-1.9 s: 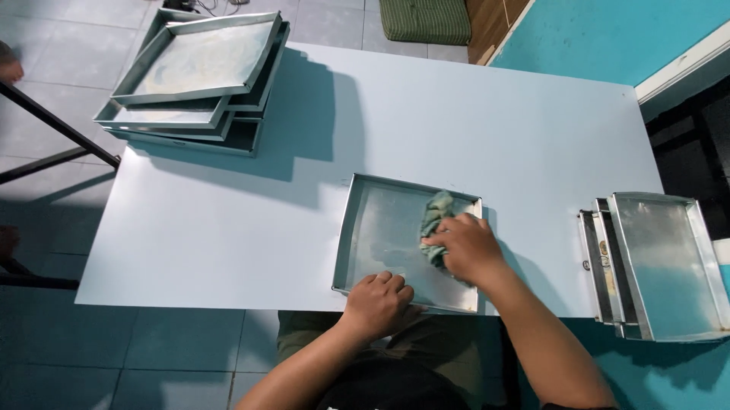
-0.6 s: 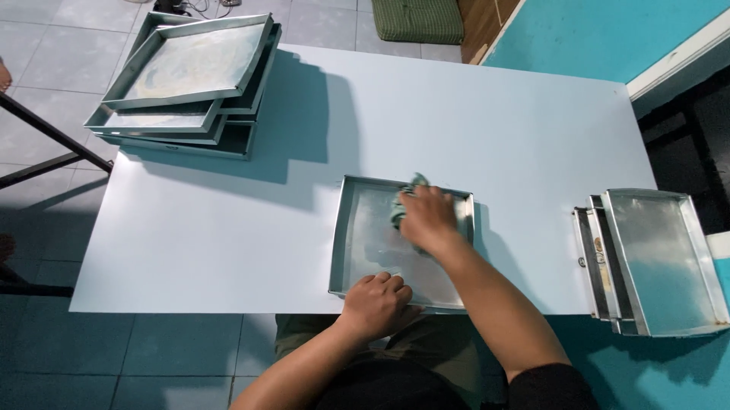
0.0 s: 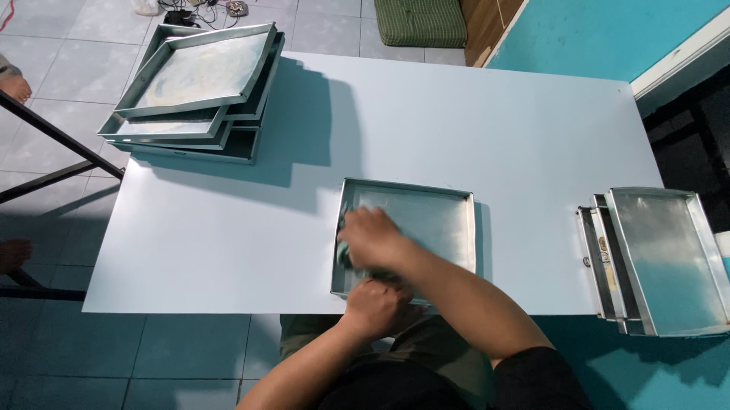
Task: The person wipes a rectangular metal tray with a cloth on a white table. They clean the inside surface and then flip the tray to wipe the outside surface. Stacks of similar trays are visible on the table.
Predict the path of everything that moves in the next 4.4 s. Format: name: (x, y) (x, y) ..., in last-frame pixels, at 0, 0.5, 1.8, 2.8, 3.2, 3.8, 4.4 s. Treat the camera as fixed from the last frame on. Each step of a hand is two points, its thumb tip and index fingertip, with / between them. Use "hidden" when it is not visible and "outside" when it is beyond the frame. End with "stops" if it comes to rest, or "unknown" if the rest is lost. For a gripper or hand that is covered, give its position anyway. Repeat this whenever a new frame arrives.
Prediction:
green cloth: (350, 243) (355, 195) (437, 263) (432, 220) (384, 263) (413, 272) (417, 272)
left hand: (420, 306)/(400, 303) (417, 305)/(396, 300) (396, 286)/(377, 269) (332, 250)/(335, 229) stops
right hand: (359, 247)/(348, 248) (359, 202)/(355, 206) (447, 287)/(429, 265) (434, 230)/(428, 205) (401, 286)/(377, 265) (433, 288)/(413, 282) (438, 290)/(420, 287)

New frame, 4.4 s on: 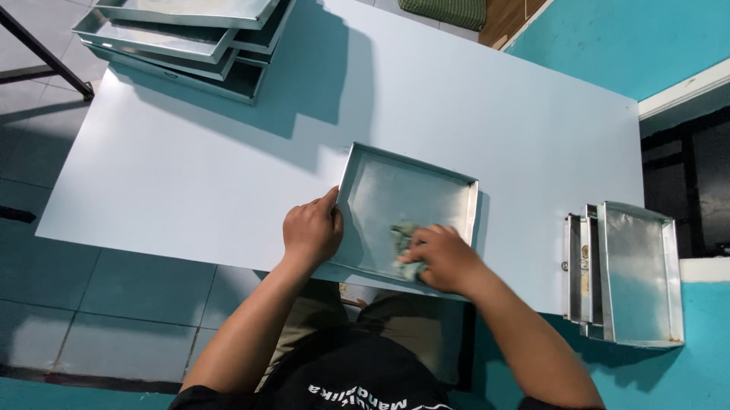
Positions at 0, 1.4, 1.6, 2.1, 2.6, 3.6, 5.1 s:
green cloth: (408, 249) (357, 201) (365, 206) (357, 228) (378, 255) (359, 236) (442, 207)
right hand: (426, 270)/(409, 266) (363, 232)/(344, 219) (378, 231)/(363, 206) (370, 246)/(352, 218) (401, 266)/(381, 263) (376, 260)/(363, 248) (436, 229)/(433, 209)

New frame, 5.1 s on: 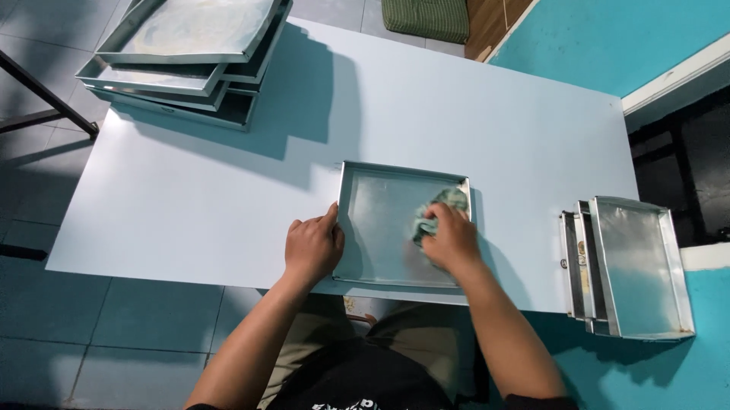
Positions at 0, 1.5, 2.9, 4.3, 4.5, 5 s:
green cloth: (437, 216) (434, 202) (435, 197) (350, 194) (348, 191) (454, 202)
right hand: (433, 238)/(428, 218) (426, 228)/(423, 200) (431, 218)/(427, 193) (361, 197)/(348, 184) (356, 193)/(349, 183) (454, 209)/(459, 203)

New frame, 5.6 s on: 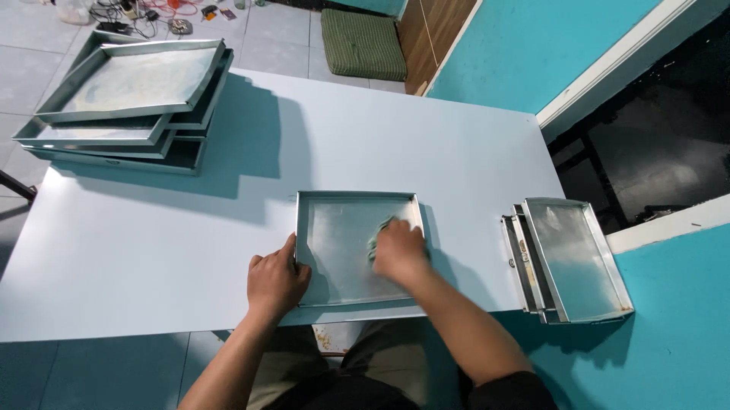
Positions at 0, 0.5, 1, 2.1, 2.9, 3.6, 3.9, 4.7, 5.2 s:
rectangular metal tray: (360, 248) (363, 244) (365, 245) (371, 261) (370, 259) (370, 257) stops
green cloth: (381, 241) (319, 250) (321, 228) (390, 283) (332, 273) (318, 241) (376, 250) (365, 264) (333, 236)
right hand: (386, 252)/(387, 246) (330, 282)/(312, 264) (330, 243)/(314, 232) (414, 300)/(398, 304) (361, 297)/(333, 282) (336, 268)/(316, 253) (395, 271)/(375, 254) (385, 288)/(367, 275) (343, 256)/(326, 243)

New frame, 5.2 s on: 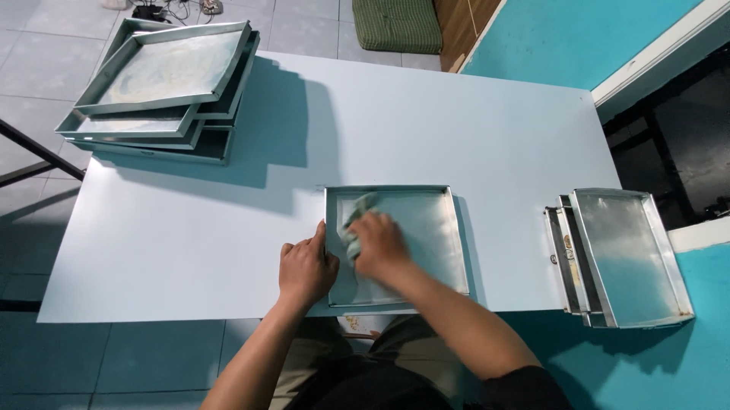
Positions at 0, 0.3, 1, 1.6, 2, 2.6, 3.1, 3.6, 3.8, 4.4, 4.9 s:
rectangular metal tray: (395, 245) (395, 245) (394, 248) (397, 247) (398, 248) (398, 252) (400, 254) (408, 213) (414, 216) (391, 255) (388, 256)
green cloth: (358, 227) (378, 268) (393, 259) (371, 213) (343, 230) (353, 276) (478, 268) (491, 257) (494, 263) (523, 325) (505, 300)
left hand: (327, 256)/(324, 227) (327, 256)/(325, 226) (327, 257)/(324, 228) (330, 257)/(327, 228) (328, 245)/(325, 225) (329, 245)/(327, 227) (330, 248)/(324, 226) (328, 228)/(321, 199) (326, 224)/(316, 212) (320, 262)/(324, 258) (307, 280)/(319, 253)
right hand: (368, 247)/(351, 234) (407, 291)/(387, 282) (416, 285)/(397, 271) (381, 226)/(369, 208) (350, 263)/(338, 245) (375, 304)/(360, 297) (480, 263)/(480, 236) (498, 251)/(488, 219) (501, 249)/(498, 222) (525, 313)/(500, 281) (500, 288)/(495, 256)

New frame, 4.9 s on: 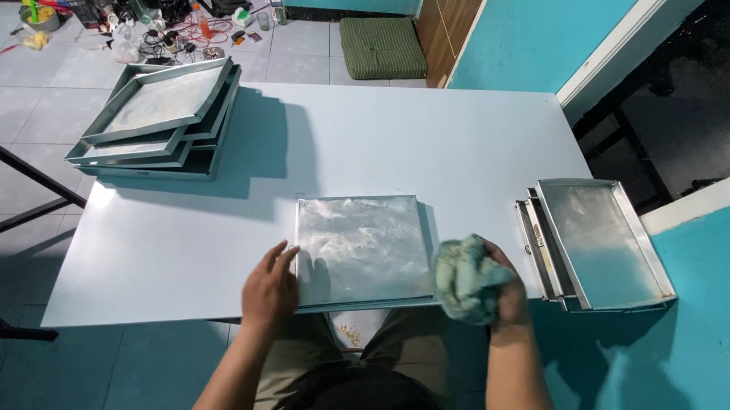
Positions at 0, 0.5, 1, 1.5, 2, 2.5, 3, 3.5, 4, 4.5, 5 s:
green cloth: (468, 279) (383, 248) (399, 220) (386, 222) (344, 234) (305, 233) (281, 234) (296, 216) (346, 204) (417, 205) (427, 278)
left hand: (286, 274)/(297, 249) (359, 302)/(340, 258) (358, 304)/(341, 260) (357, 303)/(338, 260) (356, 304)/(338, 263) (355, 303)/(336, 270) (351, 300)/(336, 269) (352, 299)/(341, 267) (356, 300)/(345, 265) stops
right hand: (462, 268)/(457, 240) (372, 280)/(378, 234) (404, 232)/(397, 207) (392, 236)/(385, 196) (353, 250)/(337, 226) (325, 250)/(299, 232) (297, 248)/(274, 232) (298, 229)/(289, 209) (339, 204)/(345, 183) (409, 214)/(437, 191) (418, 290)/(438, 255)

